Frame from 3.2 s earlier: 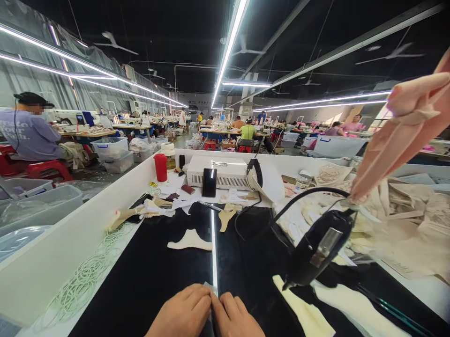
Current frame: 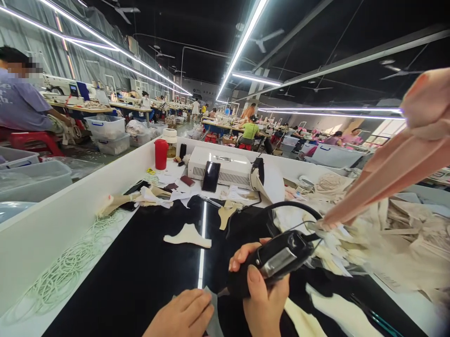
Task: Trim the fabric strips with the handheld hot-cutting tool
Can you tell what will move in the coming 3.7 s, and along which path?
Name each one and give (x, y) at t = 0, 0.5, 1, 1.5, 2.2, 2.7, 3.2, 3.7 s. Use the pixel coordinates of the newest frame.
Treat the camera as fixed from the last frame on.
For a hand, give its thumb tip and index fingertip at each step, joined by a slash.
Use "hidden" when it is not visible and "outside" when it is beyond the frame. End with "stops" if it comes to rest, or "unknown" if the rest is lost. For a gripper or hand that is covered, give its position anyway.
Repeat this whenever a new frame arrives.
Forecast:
black handheld hot-cutting tool: (273, 261) (275, 261) (272, 259) (264, 255) (258, 251) (304, 296) (313, 315) (311, 316)
gray fabric piece: (212, 314) (213, 314) (213, 314) (213, 314) (213, 309) (212, 314) (214, 320) (205, 304)
left hand: outside/(212, 309) outside/(212, 307) outside/(213, 308) (215, 333)/(213, 306) (209, 311)/(213, 307) (217, 334)/(214, 305) (214, 331)/(216, 305) outside
right hand: (249, 263)/(260, 247) (251, 261)/(263, 246) (249, 255)/(259, 246) (243, 251)/(252, 241) (238, 246)/(247, 239) (281, 293)/(283, 270) (286, 312)/(289, 285) (288, 316)/(289, 285)

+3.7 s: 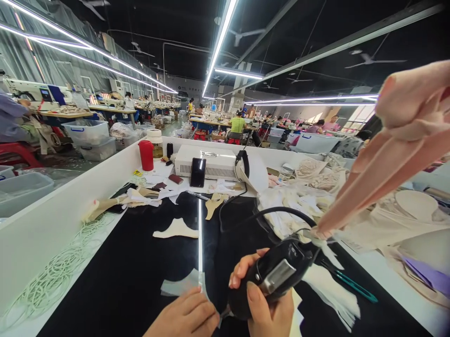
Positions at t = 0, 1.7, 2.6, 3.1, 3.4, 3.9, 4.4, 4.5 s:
black handheld hot-cutting tool: (272, 275) hidden hidden (248, 252) (205, 237) (202, 236) (201, 238) (200, 240)
gray fabric piece: (193, 286) (196, 291) (195, 288) (194, 286) (182, 288) (181, 288) stops
left hand: (217, 328)/(218, 318) (164, 299)/(172, 290) (160, 291)/(167, 284) (161, 292)/(169, 281) (163, 295)/(170, 278) (167, 297)/(174, 277) (154, 276)/(164, 269) (155, 276)/(165, 270)

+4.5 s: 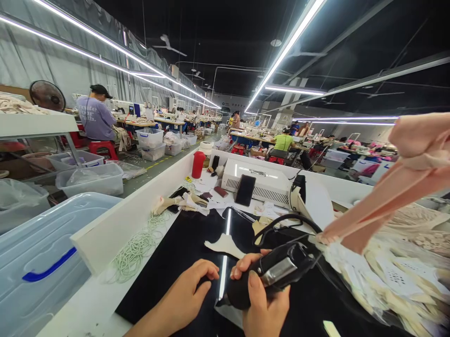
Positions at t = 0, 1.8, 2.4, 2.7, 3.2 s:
black handheld hot-cutting tool: (274, 271) (355, 313) (312, 285) (301, 280) (295, 280)
gray fabric piece: (230, 314) (246, 319) (244, 325) (241, 322) (238, 321)
left hand: (206, 286)/(217, 284) (220, 314)/(240, 312) outside/(250, 311) outside/(247, 309) outside/(243, 308)
right hand: (252, 265)/(263, 256) (324, 301)/(329, 287) (289, 277)/(298, 266) (278, 276)/(288, 263) (272, 276)/(282, 263)

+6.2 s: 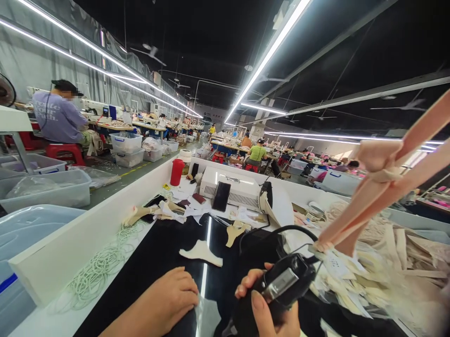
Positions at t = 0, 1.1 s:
gray fabric piece: (207, 316) (209, 329)
left hand: (191, 302)/(199, 313) outside

